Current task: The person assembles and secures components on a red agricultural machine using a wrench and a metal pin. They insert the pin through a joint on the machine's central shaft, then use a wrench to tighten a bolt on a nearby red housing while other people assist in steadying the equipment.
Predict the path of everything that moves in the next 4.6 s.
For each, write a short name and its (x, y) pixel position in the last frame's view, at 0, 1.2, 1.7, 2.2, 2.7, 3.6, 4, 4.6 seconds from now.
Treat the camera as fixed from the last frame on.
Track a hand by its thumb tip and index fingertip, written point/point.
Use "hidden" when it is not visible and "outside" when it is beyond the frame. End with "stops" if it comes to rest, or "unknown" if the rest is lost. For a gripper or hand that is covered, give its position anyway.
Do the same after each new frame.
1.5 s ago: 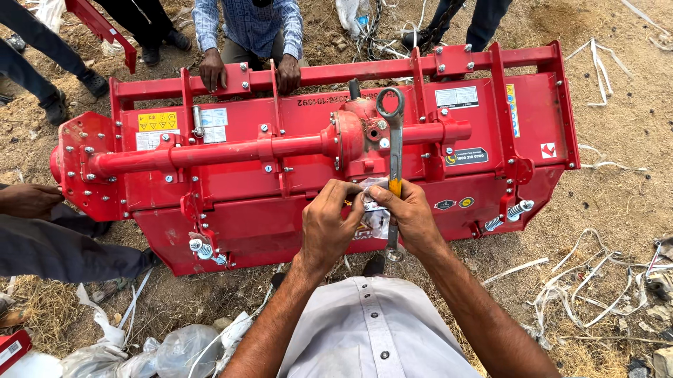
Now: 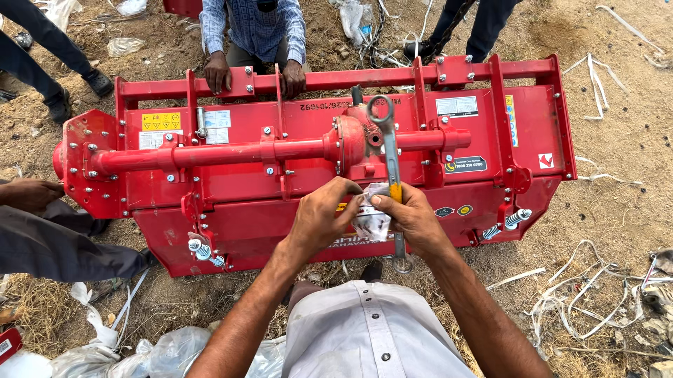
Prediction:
ring wrench with yellow band: (394, 183) (412, 177) (389, 184) (390, 188) (393, 186) (378, 209) (403, 189) (437, 179)
small clear plastic bag with label: (370, 213) (386, 210) (385, 218) (366, 191) (354, 198) (353, 215) (368, 208) (364, 189)
left hand: (358, 200)/(352, 192) (366, 193)/(369, 205) (381, 214)/(369, 224) (348, 183)/(352, 190) (336, 189)/(336, 199) (344, 185)/(344, 192) (357, 189)/(358, 193) (359, 202)/(360, 195)
right hand: (379, 198)/(375, 196) (394, 182)/(390, 185) (377, 187)/(373, 189) (371, 187)/(368, 197) (373, 184)/(372, 190) (361, 207)/(363, 205) (379, 191)/(380, 190) (409, 172)/(409, 176)

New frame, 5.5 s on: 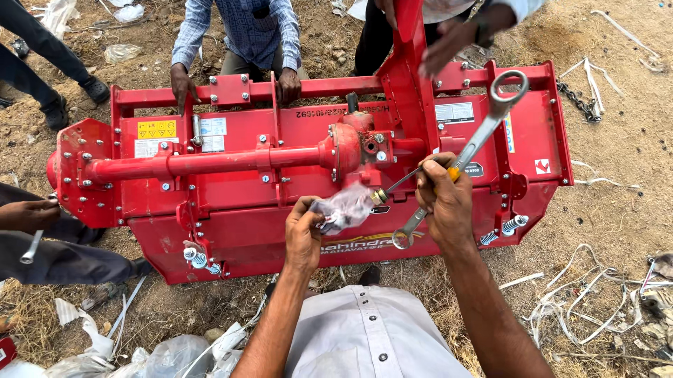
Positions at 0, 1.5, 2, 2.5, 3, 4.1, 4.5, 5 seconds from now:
ring wrench with yellow band: (457, 168) (385, 205) (378, 212) (379, 210) (369, 223) (371, 214) (371, 219) (369, 226)
small clear plastic bag with label: (343, 208) (353, 214) (346, 218) (345, 214) (349, 217) (350, 214) (344, 214) (347, 232)
thin metal dipstick pin with brass cap: (397, 184) (317, 157) (309, 151) (302, 163) (293, 167) (318, 169) (295, 163) hidden
left hand: (318, 213)/(317, 203) (322, 174)/(336, 179) (316, 174)/(331, 178) (311, 181)/(329, 185) (302, 179)/(315, 189) (330, 179)/(329, 185) (307, 178)/(317, 184) (329, 216)/(337, 217)
right hand: (433, 164)/(430, 167) (364, 209)/(370, 218) (359, 221)/(362, 224) (358, 219)/(362, 224) (351, 225)/(355, 225) (348, 221)/(353, 217) (352, 226)/(354, 222) (361, 237)/(358, 230)

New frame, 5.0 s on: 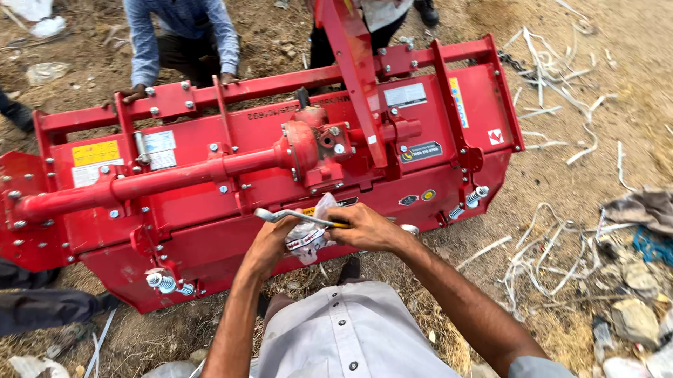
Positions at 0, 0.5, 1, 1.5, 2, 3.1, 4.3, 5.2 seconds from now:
ring wrench with yellow band: (334, 223) (334, 230) (330, 233) (341, 214) (341, 210) (299, 233) (324, 239) (327, 239)
small clear plastic bag with label: (310, 233) (322, 246) (315, 222) (310, 218) (306, 226) (254, 342) stops
thin metal dipstick pin with brass cap: hidden hidden hidden hidden hidden hidden (333, 192) (362, 181)
short silver threaded plug: hidden hidden hidden hidden hidden hidden (314, 221) (332, 226)
left hand: (295, 217)/(304, 217) (324, 242)/(322, 238) (306, 210)/(317, 217) (303, 209)/(305, 215) (297, 212)/(309, 212) (295, 221)/(306, 217) (297, 194)/(316, 183) (333, 194)/(338, 187)
right hand: (328, 235)/(325, 229) (335, 239)/(329, 230) (332, 240)/(336, 233) (321, 226)/(336, 219) (322, 223)/(327, 213) (302, 248)/(300, 224) (338, 190)/(336, 182) (346, 196)/(340, 180)

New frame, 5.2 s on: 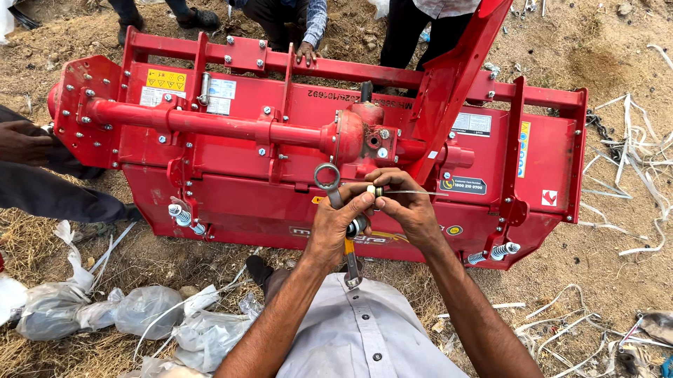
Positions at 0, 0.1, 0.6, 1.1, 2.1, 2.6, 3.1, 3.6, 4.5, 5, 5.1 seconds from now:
ring wrench with yellow band: (346, 236) (349, 237) (326, 261) (329, 156) (339, 138) stops
thin metal dipstick pin with brass cap: (400, 192) (393, 191) (388, 180) (393, 168) (380, 156) (393, 154) (380, 157) (379, 159) (381, 159) (385, 158) (391, 157)
short silver threaded plug: (355, 226) (357, 227) (325, 232) hidden hidden hidden hidden hidden hidden hidden hidden
left hand: (367, 195)/(373, 190) (365, 193)/(374, 194) (327, 213)/(335, 220) (357, 147)/(355, 142) (361, 131)/(362, 127) stops
right hand: (378, 201)/(377, 183) (377, 202)/(375, 181) (397, 188)/(398, 184) (390, 168)/(393, 161) (379, 161)/(381, 151) (397, 159)/(402, 151) (381, 162)/(384, 153) (380, 164)/(379, 154) (382, 164)/(384, 155) (383, 161)/(389, 155) (388, 160)/(394, 156)

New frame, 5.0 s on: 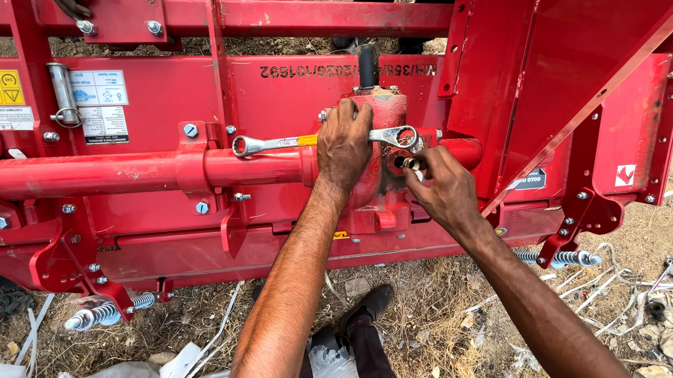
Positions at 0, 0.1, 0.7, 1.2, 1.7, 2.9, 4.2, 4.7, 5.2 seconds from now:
ring wrench with yellow band: (322, 140) (322, 139) (321, 140) (329, 133) (334, 132) (335, 134) (335, 136) (334, 140) (335, 143)
thin metal dipstick pin with brass cap: (410, 164) (425, 164) (441, 163) (455, 168) (455, 159) (424, 154) (415, 159) (411, 162) (409, 162)
left hand: (363, 119)/(363, 112) (362, 119)/(362, 112) (363, 120)/(362, 113) (371, 115)/(369, 105) (376, 114)/(372, 104) (376, 120)/(374, 105) (377, 121)/(376, 107) (376, 126)/(376, 111) (375, 129)/(374, 120)
right hand: (407, 171)/(417, 158) (419, 173)/(431, 162) (459, 167)/(465, 169) (455, 177)/(464, 164) (455, 171)/(460, 149) (423, 164)/(422, 145) (416, 167)/(410, 149) (415, 168)/(408, 151) (417, 172)/(411, 156)

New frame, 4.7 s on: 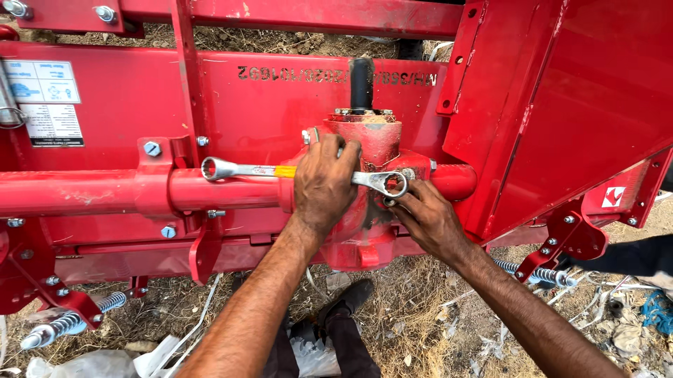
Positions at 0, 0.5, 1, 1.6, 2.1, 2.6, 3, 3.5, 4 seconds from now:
right hand: (393, 209)/(388, 190) (395, 214)/(390, 196) (388, 217)/(392, 204) (388, 223)/(383, 207) (380, 219)/(390, 203) (374, 212)/(392, 201) (376, 211)/(393, 197) (381, 213)/(397, 200) (384, 196)/(399, 202)

